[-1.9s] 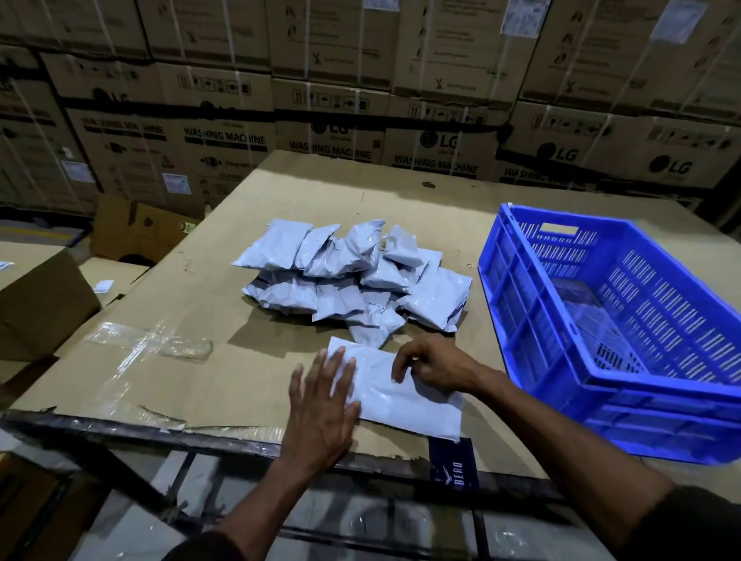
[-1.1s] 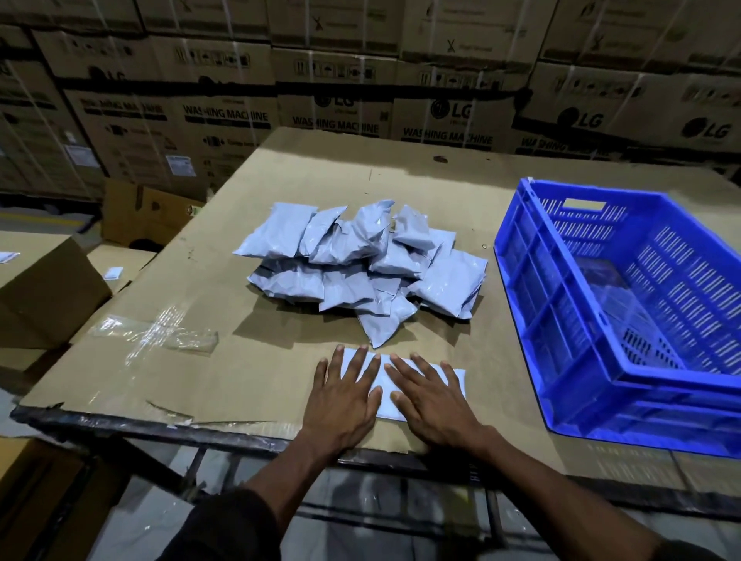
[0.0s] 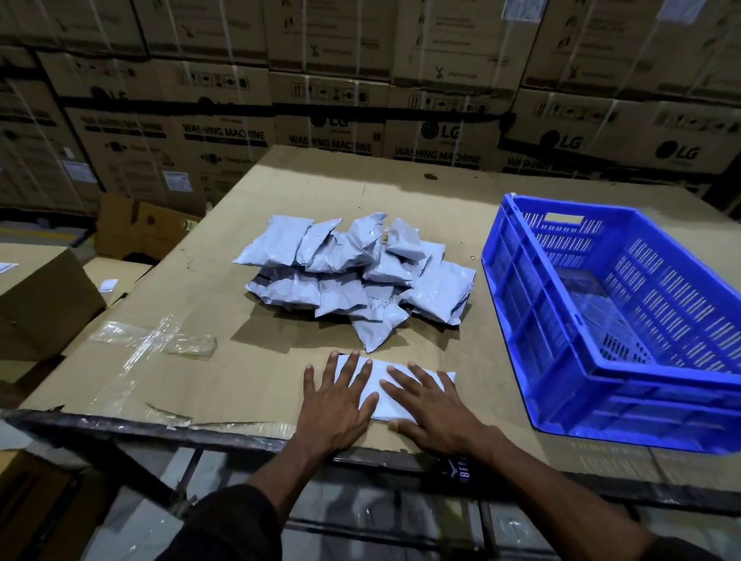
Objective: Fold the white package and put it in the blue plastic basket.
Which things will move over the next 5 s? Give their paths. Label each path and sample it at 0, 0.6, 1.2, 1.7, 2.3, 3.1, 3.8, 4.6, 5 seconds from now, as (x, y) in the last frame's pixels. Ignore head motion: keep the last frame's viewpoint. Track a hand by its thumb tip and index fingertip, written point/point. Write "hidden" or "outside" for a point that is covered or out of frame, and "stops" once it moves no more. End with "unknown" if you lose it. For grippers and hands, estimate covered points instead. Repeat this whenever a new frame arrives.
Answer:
white plastic mailer package: (388, 389) (378, 380) (395, 398) (389, 390) (388, 390) (389, 379) (407, 333) (642, 214) (593, 265)
left hand: (375, 394)/(367, 359) (346, 390)/(347, 370) (356, 386)/(354, 364) (375, 387)/(368, 369) (375, 392)/(368, 373) (369, 411)/(371, 377) (376, 355)/(370, 310) (447, 390)/(442, 379) (458, 379)/(452, 368)
right hand: (391, 418)/(385, 380) (401, 427)/(392, 426) (429, 362)/(413, 365) (388, 393)/(384, 371) (392, 394)/(387, 370) (405, 399)/(396, 376) (436, 382)/(428, 378) (637, 255)/(624, 236) (587, 303)/(574, 293)

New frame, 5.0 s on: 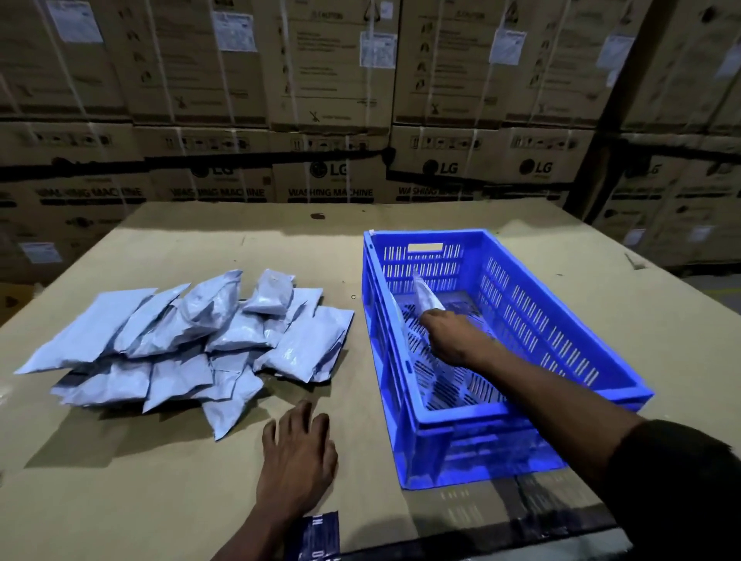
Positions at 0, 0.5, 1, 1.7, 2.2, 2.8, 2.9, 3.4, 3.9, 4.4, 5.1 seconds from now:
white plastic mailer package: (426, 301) (415, 344) (418, 357) hidden hidden hidden hidden hidden hidden hidden hidden
white plastic mailer package: (308, 344) (308, 344) (308, 344) (312, 335) (297, 372) (266, 475) (271, 478) (276, 480) (275, 482) (275, 469) (261, 436)
left hand: (325, 446)/(320, 433) (324, 450)/(320, 434) (320, 449)/(318, 432) (219, 471)/(217, 442) (215, 461)/(214, 441) (210, 460)/(216, 443) (229, 454)/(237, 437) (252, 476)/(254, 444) (253, 481)/(255, 452) (261, 495)/(251, 442) (210, 471)/(185, 435)
right hand: (438, 335)/(428, 326) (410, 333)/(421, 304) (396, 293)/(401, 289) (288, 380)/(280, 340) (291, 424)/(278, 403) (280, 496)/(267, 456) (279, 471)/(271, 443) (273, 474)/(276, 444) (268, 478)/(274, 443) (281, 492)/(280, 450) (284, 465)/(274, 463)

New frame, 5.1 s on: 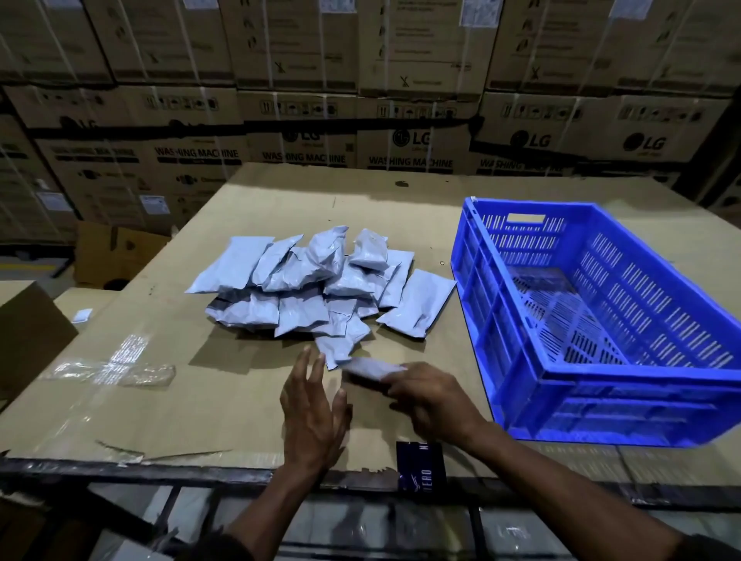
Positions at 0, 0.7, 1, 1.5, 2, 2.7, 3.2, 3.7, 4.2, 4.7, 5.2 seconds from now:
white plastic mailer package: (373, 369) (381, 398) (380, 400) (383, 400) (380, 389) (384, 365) (387, 391) (390, 387) (387, 370) (397, 344) (493, 230)
left hand: (338, 387)/(319, 356) (362, 402)/(360, 376) (365, 404)/(363, 380) (364, 409)/(361, 389) (361, 406)/(362, 382) (366, 375)/(357, 332) (368, 397)/(368, 368) (372, 396)/(373, 363) (370, 378)/(374, 364) (364, 352)/(354, 313) (390, 400)/(386, 381)
right hand: (398, 394)/(391, 390) (386, 406)/(379, 377) (385, 405)/(380, 377) (382, 417)/(379, 377) (393, 406)/(389, 378) (421, 382)/(393, 375) (388, 396)/(387, 365) (388, 416)/(391, 378) (401, 392)/(385, 364) (422, 385)/(396, 372) (498, 264)/(487, 238)

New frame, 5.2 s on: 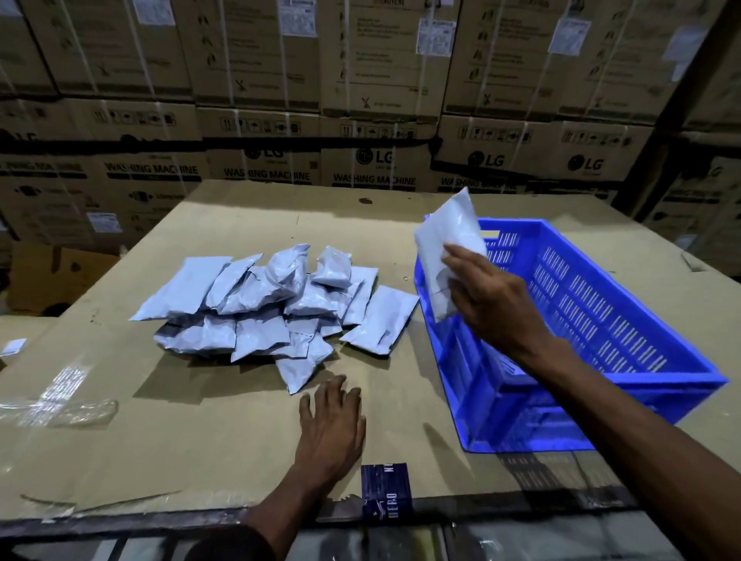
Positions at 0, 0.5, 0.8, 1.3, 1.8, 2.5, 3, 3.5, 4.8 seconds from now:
white plastic mailer package: (449, 249) (517, 283) (486, 321) (493, 315) (493, 314) (502, 325) stops
white plastic mailer package: (381, 319) (381, 319) (381, 319) (381, 319) (381, 319) (381, 319) (390, 312) (382, 342) (372, 437)
left hand: (357, 422)/(352, 403) (391, 409)/(384, 400) (390, 408)/(387, 399) (391, 413)/(387, 398) (391, 412)/(388, 398) (381, 408)/(378, 393) (283, 427)/(279, 415) (283, 420)/(281, 412) (328, 425)/(322, 405)
right hand: (455, 282)/(444, 256) (513, 310)/(501, 291) (490, 332)/(476, 302) (478, 312)/(478, 310) (468, 309)/(468, 304) (446, 260)/(449, 260) (368, 352)/(371, 335) (361, 360)/(373, 362) (345, 422)/(343, 404)

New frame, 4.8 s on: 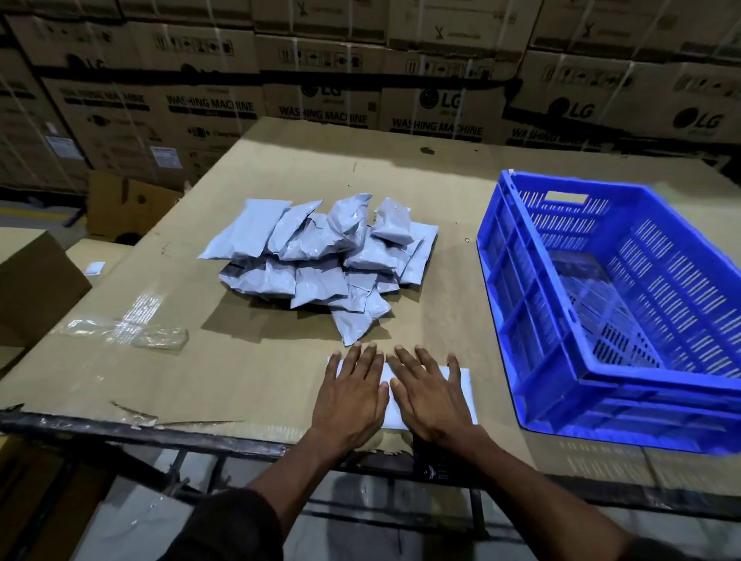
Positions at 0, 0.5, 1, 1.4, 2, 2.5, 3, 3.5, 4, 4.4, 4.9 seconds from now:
white plastic mailer package: (419, 397) (417, 397) (415, 396) (397, 395) (393, 383) (388, 378) (396, 356) (387, 389) (394, 390) stops
left hand: (380, 381)/(373, 360) (377, 388)/(374, 362) (383, 390)/(374, 364) (385, 395)/(375, 366) (393, 419)/(378, 375) (368, 399)/(373, 385) (371, 375)/(362, 332) (378, 414)/(365, 397) (380, 396)/(374, 372) (379, 400)/(372, 372) (386, 398)/(380, 360)
right hand: (397, 380)/(395, 362) (396, 385)/(392, 363) (395, 386)/(392, 359) (406, 392)/(405, 357) (415, 403)/(418, 373) (420, 412)/(412, 376) (454, 378)/(429, 380) (417, 376)/(407, 366) (400, 399)/(391, 366) (411, 403)/(405, 366) (413, 408)/(404, 372)

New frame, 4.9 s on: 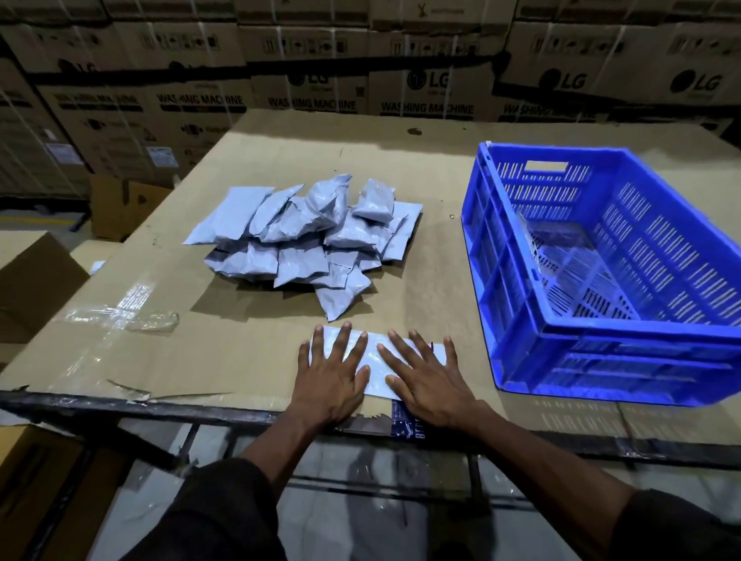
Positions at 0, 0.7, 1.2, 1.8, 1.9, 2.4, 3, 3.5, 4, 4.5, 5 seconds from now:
white plastic mailer package: (377, 363) (373, 358) (374, 353) (376, 332) (377, 306) (478, 190) (578, 194) (539, 270) (543, 268) (540, 245) (540, 245)
left hand: (366, 367)/(362, 333) (373, 388)/(361, 350) (363, 369)/(358, 359) (363, 318)/(364, 304) (351, 313)/(349, 282) (387, 357)/(385, 333) (427, 334)/(420, 324) (431, 329)/(422, 316) (431, 329)/(423, 317) (367, 329)/(366, 314) (329, 332)/(328, 311)
right hand: (391, 374)/(383, 342) (399, 363)/(398, 350) (406, 352)/(397, 346) (401, 365)/(400, 365) (414, 347)/(394, 347) (484, 225)/(468, 209) (587, 224)/(570, 217) (532, 239)/(539, 208) (537, 208)/(537, 242) (418, 204)/(418, 207) (350, 281)/(362, 277)

